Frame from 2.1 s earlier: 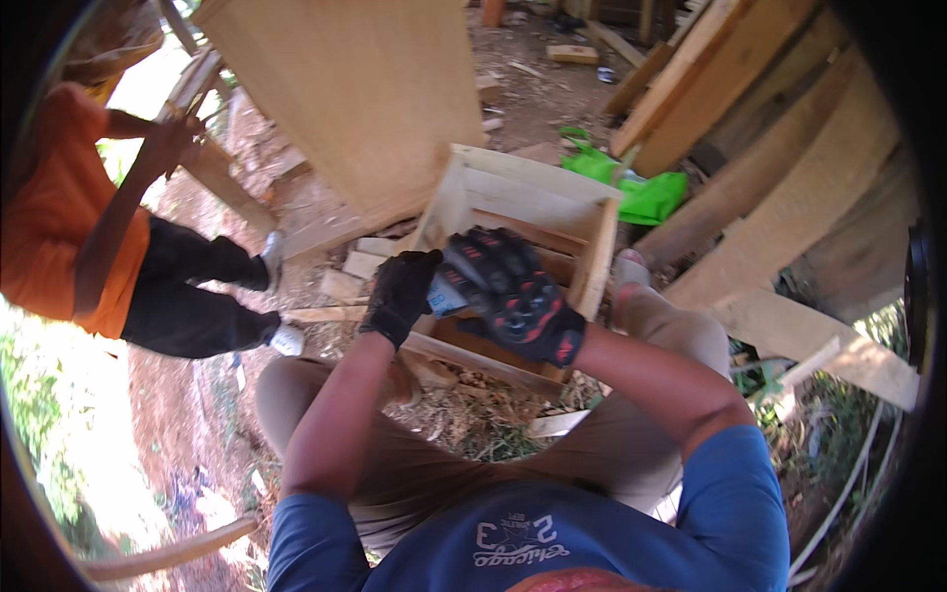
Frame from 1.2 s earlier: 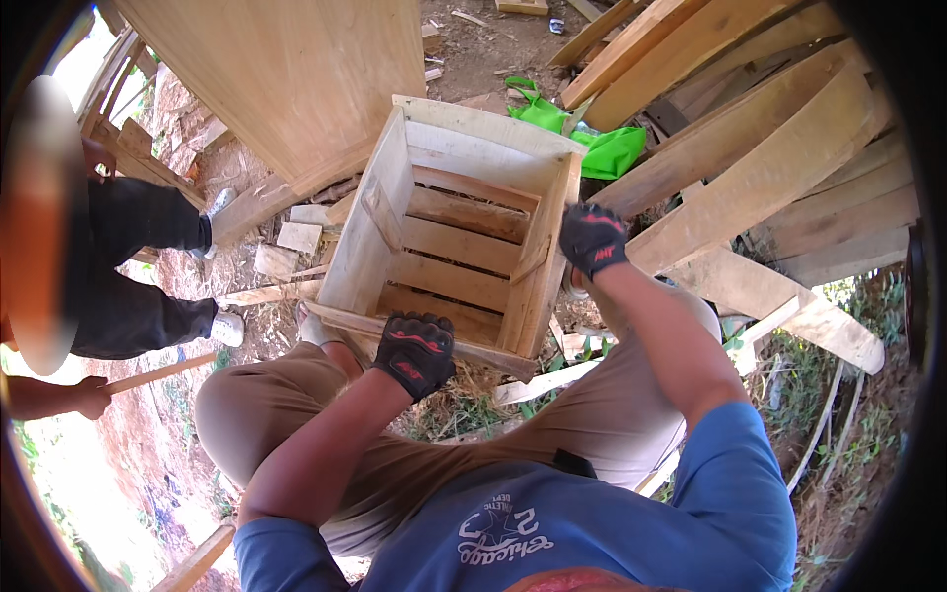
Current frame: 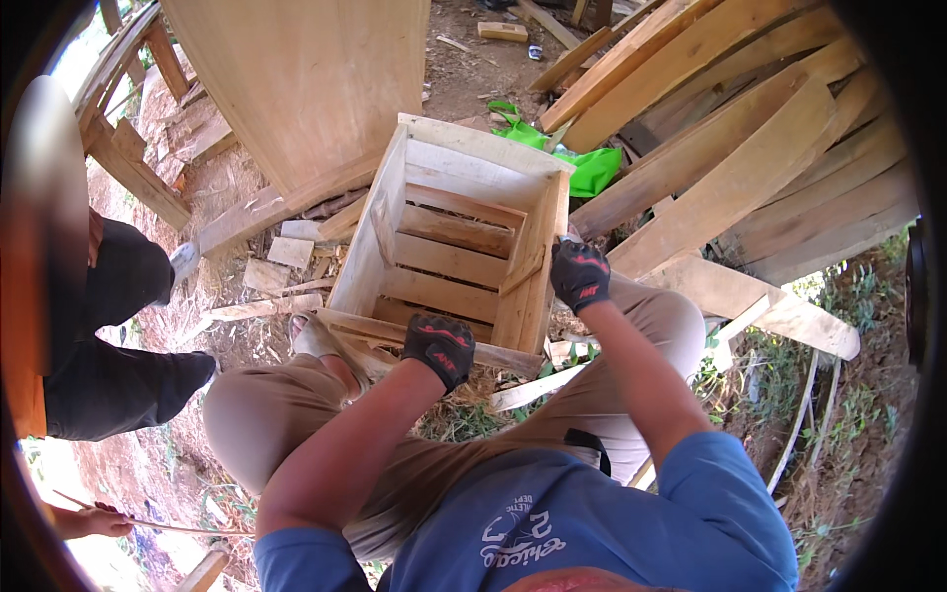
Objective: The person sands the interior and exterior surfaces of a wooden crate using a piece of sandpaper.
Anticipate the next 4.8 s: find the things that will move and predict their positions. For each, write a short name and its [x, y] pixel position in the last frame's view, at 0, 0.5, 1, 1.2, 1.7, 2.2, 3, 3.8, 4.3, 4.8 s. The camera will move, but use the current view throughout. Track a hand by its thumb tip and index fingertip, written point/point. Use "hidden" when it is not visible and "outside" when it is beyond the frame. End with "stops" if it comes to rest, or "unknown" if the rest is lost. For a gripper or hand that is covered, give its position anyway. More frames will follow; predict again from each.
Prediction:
blue-grey piece of sandpaper: [568, 240] [565, 238] [561, 235] [556, 224] [565, 174] [560, 217] [559, 223] [557, 197] [549, 231] [553, 170]
left hand: [458, 352]/[451, 345] [461, 354]/[454, 324] [459, 353]/[451, 323] [456, 351]/[449, 325] [457, 348]/[452, 332] [459, 345]/[453, 329] [454, 353]/[446, 330] stops
right hand: [558, 243]/[563, 247] [562, 182]/[565, 187] [557, 245]/[561, 237] [556, 233]/[559, 229] [561, 184]/[562, 183] [558, 230]/[561, 217] [555, 231]/[558, 229] [545, 210]/[557, 199] [527, 238]/[532, 233] [537, 180]/[543, 179]

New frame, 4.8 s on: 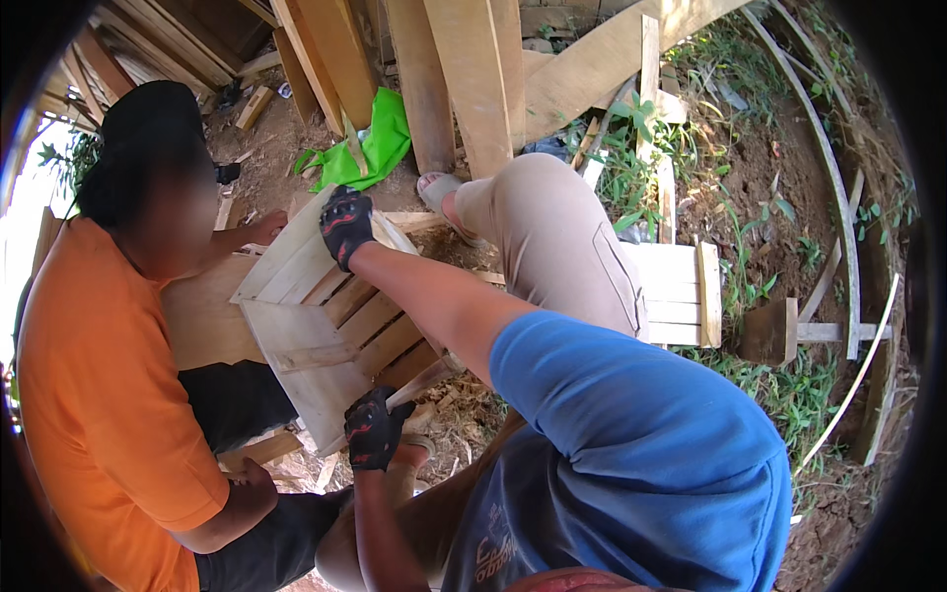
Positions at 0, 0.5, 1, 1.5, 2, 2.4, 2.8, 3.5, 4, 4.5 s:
blue-grey piece of sandpaper: [339, 191] [388, 248] [390, 246] [391, 244] [370, 214] [355, 191] [368, 225] [360, 221] [349, 183] [371, 226]
right hand: [338, 214]/[344, 203] [394, 269]/[396, 243] [346, 199]/[351, 196] [395, 259]/[399, 252] [354, 211]/[359, 207] [359, 210]/[361, 197] [369, 237]/[361, 215] [361, 230]/[372, 205] [347, 197]/[357, 182] [363, 231]/[378, 219]

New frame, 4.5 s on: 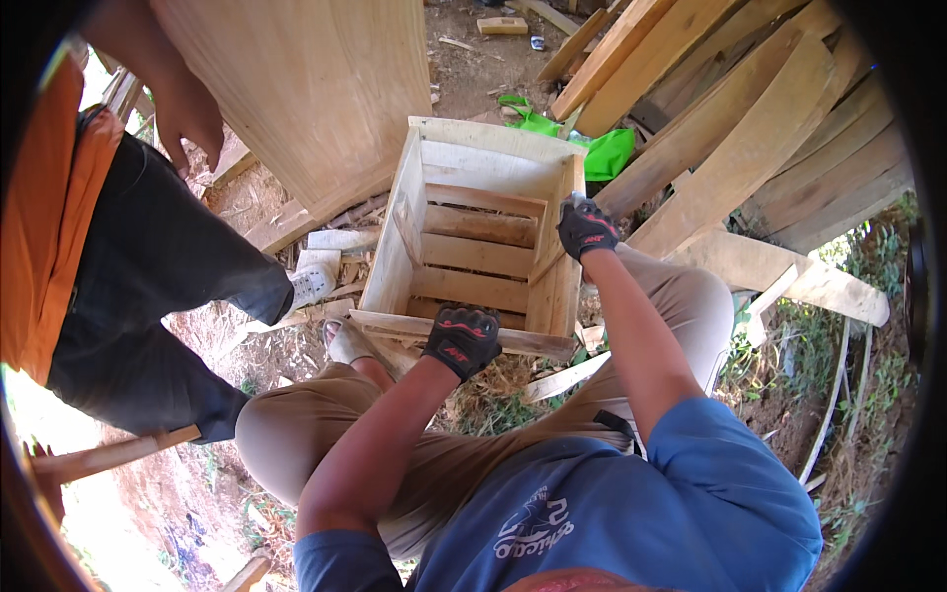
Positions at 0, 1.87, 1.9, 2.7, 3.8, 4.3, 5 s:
blue-grey piece of sandpaper: [573, 203] [570, 203] [572, 209] [577, 175] [572, 187] [565, 277] [565, 283]
right hand: [571, 200]/[577, 203] [571, 184]/[585, 197] [574, 191]/[587, 204] [573, 162]/[582, 168] [575, 170]/[588, 179] [573, 258]/[586, 272] [568, 277]/[584, 288]

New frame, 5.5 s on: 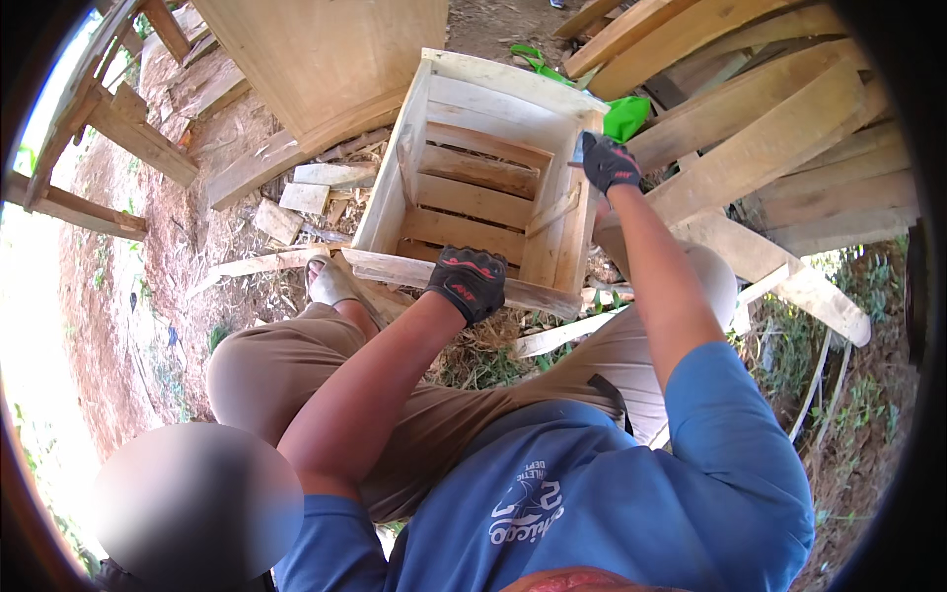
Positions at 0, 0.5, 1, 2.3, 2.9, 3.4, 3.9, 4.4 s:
blue-grey piece of sandpaper: [580, 151] [573, 229] [576, 147] [574, 164] [571, 207] [581, 144] [566, 258] [583, 153]
right hand: [590, 136]/[602, 145] [579, 217]/[597, 226] [587, 135]/[595, 146] [588, 151]/[597, 165] [580, 190]/[592, 198] [590, 129]/[600, 138] [574, 239]/[590, 247] [591, 137]/[602, 148]

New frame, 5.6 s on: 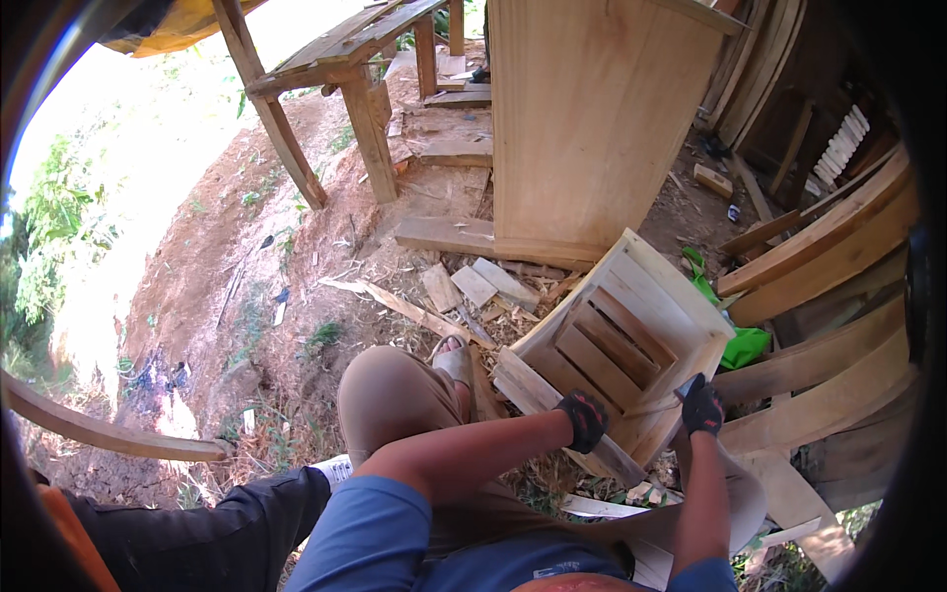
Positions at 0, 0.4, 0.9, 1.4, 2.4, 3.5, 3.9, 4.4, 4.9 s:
blue-grey piece of sandpaper: [685, 389] [706, 348] [650, 438] [690, 382] [650, 437] [664, 413] [660, 415] [701, 346] [660, 406]
right hand: [695, 377]/[702, 387] [710, 340]/[719, 343] [660, 429]/[669, 437] [695, 380]/[707, 371] [657, 433]/[667, 423] [663, 417]/[680, 405] [663, 415]/[677, 406] [714, 330]/[716, 338] [673, 402]/[684, 404]

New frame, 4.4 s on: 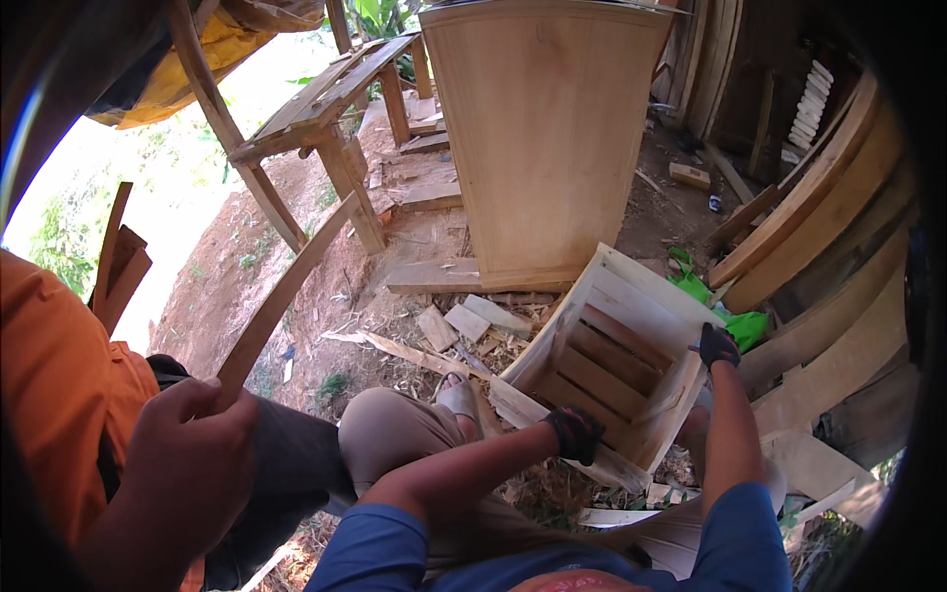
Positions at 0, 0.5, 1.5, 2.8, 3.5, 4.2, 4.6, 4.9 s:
blue-grey piece of sandpaper: [697, 342] [663, 409] [698, 339] [696, 345] [680, 380] [657, 431] [697, 359] [695, 341]
right hand: [706, 324]/[711, 331] [675, 402]/[688, 402] [703, 324]/[712, 329] [707, 333]/[711, 335] [693, 369]/[698, 382] [648, 437]/[669, 422] [697, 352]/[705, 353] [703, 328]/[706, 345]

